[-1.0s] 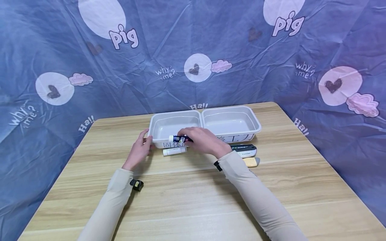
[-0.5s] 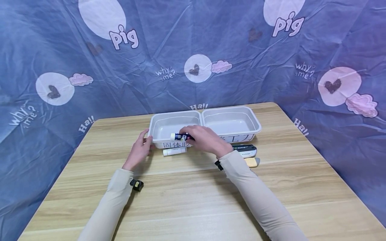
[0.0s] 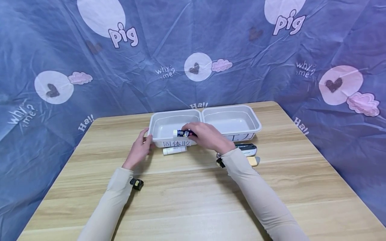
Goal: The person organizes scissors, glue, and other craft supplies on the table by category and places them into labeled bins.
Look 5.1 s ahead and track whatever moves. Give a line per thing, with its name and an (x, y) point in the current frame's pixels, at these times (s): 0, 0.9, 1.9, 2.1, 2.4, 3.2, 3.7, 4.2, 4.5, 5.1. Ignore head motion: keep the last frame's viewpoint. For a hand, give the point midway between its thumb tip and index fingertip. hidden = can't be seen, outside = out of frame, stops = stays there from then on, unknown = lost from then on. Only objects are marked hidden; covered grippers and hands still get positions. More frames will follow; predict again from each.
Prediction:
dark blue glue stick: (183, 133) (188, 130) (197, 129) (197, 128) (196, 130) (199, 129) (184, 127) (182, 125) stops
right hand: (188, 134) (193, 131) (195, 129) (196, 130) (195, 131) (198, 132) (196, 132) (186, 136) (183, 140) (181, 147)

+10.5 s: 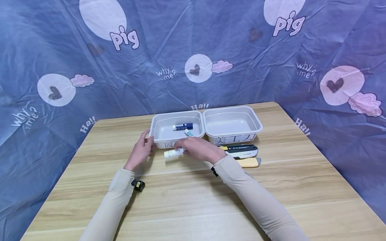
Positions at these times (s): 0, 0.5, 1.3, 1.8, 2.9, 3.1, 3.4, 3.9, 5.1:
white glue stick: (175, 153) (175, 151) (175, 150) (175, 149) (177, 147) (177, 147) (177, 146) (178, 145) (181, 142)
right hand: (182, 153) (182, 151) (182, 150) (183, 149) (185, 147) (185, 146) (185, 146) (186, 144) (189, 141)

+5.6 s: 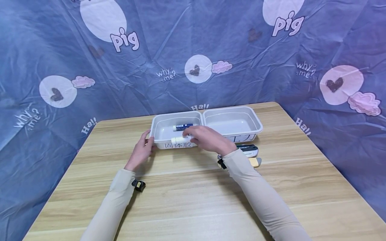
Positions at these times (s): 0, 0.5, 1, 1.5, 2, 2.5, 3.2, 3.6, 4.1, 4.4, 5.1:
white glue stick: (182, 140) (183, 139) (183, 139) (184, 138) (185, 137) (186, 136) (186, 134) (187, 134) (188, 133) (189, 133) (184, 133)
right hand: (190, 140) (191, 139) (192, 138) (192, 138) (193, 137) (194, 136) stops

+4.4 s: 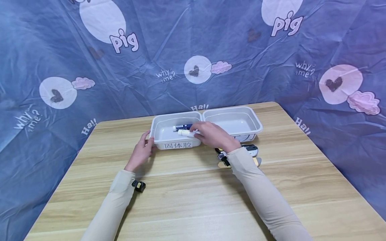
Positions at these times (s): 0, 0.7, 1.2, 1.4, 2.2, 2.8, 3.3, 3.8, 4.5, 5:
pale yellow utility knife: (255, 162) (255, 162) (255, 162) (255, 162) (255, 162) (255, 162) (255, 162) (255, 162) (255, 162) (239, 164)
right hand: (195, 135) (195, 133) (194, 131) (193, 130) (207, 132) (222, 142) (236, 154) (243, 163) (245, 167) (244, 169)

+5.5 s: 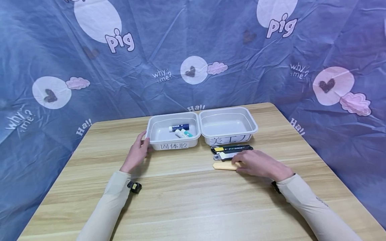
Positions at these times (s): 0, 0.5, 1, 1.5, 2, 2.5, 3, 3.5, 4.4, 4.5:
pale yellow utility knife: (234, 165) (233, 163) (232, 153) (231, 142) (230, 134) (226, 127) (224, 122) (226, 122) stops
right hand: (239, 170) (237, 167) (239, 157) (238, 146) (237, 136) (234, 130) (231, 124) stops

